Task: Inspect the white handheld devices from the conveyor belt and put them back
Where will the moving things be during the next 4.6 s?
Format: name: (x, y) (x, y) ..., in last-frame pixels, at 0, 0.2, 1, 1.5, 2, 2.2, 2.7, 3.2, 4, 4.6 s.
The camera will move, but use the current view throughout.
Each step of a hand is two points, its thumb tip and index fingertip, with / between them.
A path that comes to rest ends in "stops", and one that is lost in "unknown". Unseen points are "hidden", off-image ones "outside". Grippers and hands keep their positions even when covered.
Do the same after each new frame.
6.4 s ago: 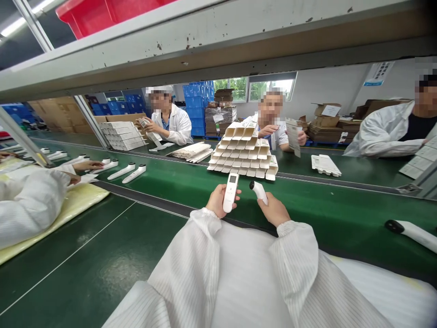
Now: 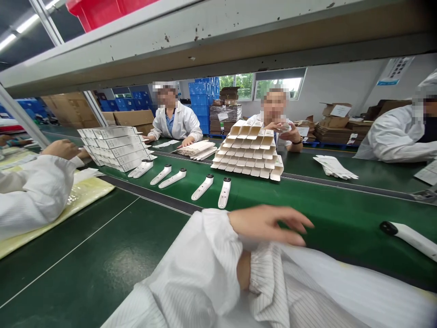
white handheld thermometer: (225, 193) (225, 193) (269, 202) (288, 208) (295, 211) (289, 201) (384, 238) stops
white handheld thermometer: (203, 188) (203, 188) (203, 188) (247, 190) (260, 202) (267, 202) (280, 207) (288, 210) (384, 239) (384, 239)
white handheld thermometer: (173, 179) (173, 179) (173, 179) (173, 179) (173, 179) (173, 179) (173, 179) (250, 194) (287, 208) (282, 201)
white handheld thermometer: (161, 175) (161, 175) (161, 175) (161, 175) (161, 175) (161, 175) (161, 175) (161, 175) (233, 186) (265, 197)
left hand: (303, 244)/(315, 228) (241, 199)/(236, 184) (257, 190)/(265, 195) (251, 200)/(247, 188) (252, 194)/(260, 194) (256, 190)/(267, 197) (251, 191)/(251, 188) (241, 191)/(247, 189) (236, 197)/(234, 185) (254, 190)/(259, 193)

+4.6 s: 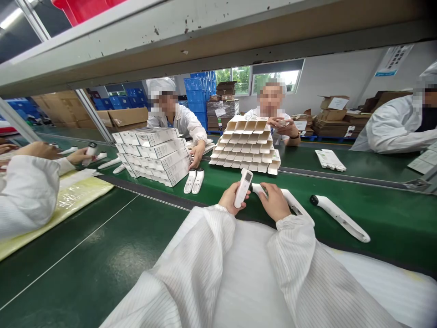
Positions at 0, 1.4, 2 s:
white handheld thermometer: (259, 190) (297, 208) (297, 208)
white handheld thermometer: (243, 188) (251, 191) hidden
white handheld thermometer: (198, 182) (230, 190) (245, 193)
left hand: (241, 183)/(247, 186) (228, 187)/(235, 184) (247, 187)/(246, 186)
right hand: (259, 192)/(258, 186) (262, 179)/(250, 187) (251, 189)/(249, 188)

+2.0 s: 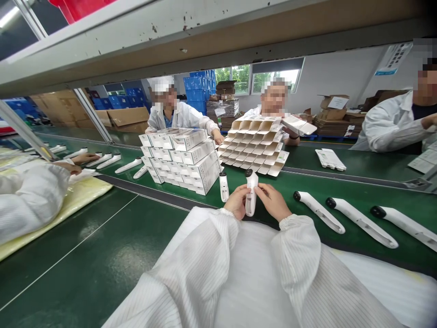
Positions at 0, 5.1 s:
white handheld thermometer: (251, 193) (376, 219)
right hand: (255, 189)/(254, 188) (191, 262)/(192, 262)

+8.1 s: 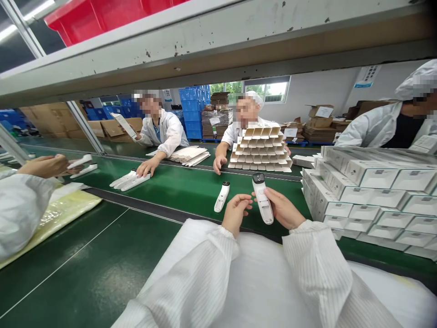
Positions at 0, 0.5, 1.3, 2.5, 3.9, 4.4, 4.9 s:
white handheld thermometer: (263, 200) (291, 204) hidden (355, 222) (355, 222) (355, 222) hidden
white handheld thermometer: (222, 197) (241, 193) (281, 197) (343, 231) stops
left hand: (248, 201)/(252, 199) (235, 202)/(237, 195) (263, 210)/(266, 207) unknown
right hand: (262, 189)/(255, 191) (287, 199)/(289, 202) (280, 190)/(271, 193) (200, 312)/(196, 316) (195, 313)/(193, 315) stops

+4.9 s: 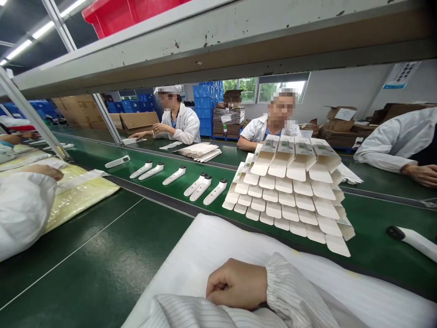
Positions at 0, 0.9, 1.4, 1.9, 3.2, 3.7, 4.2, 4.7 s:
white handheld thermometer: (215, 191) (232, 193) (242, 194) (263, 195) (281, 199) (336, 226) stops
white handheld thermometer: (201, 189) (201, 189) (201, 189) (201, 189) (262, 199) (276, 201) (277, 199) (296, 208)
white handheld thermometer: (194, 186) (194, 186) (194, 186) (194, 186) hidden hidden (261, 198) (273, 203)
white handheld thermometer: (174, 176) (174, 176) (174, 176) (174, 176) (174, 176) (174, 176) (174, 176) (256, 191)
left hand: outside (257, 189)/(258, 177) (240, 192)/(244, 187) (257, 189)/(261, 189) (260, 191)/(263, 193) (265, 204)/(266, 198) (258, 190)/(263, 194) (254, 204)/(254, 192)

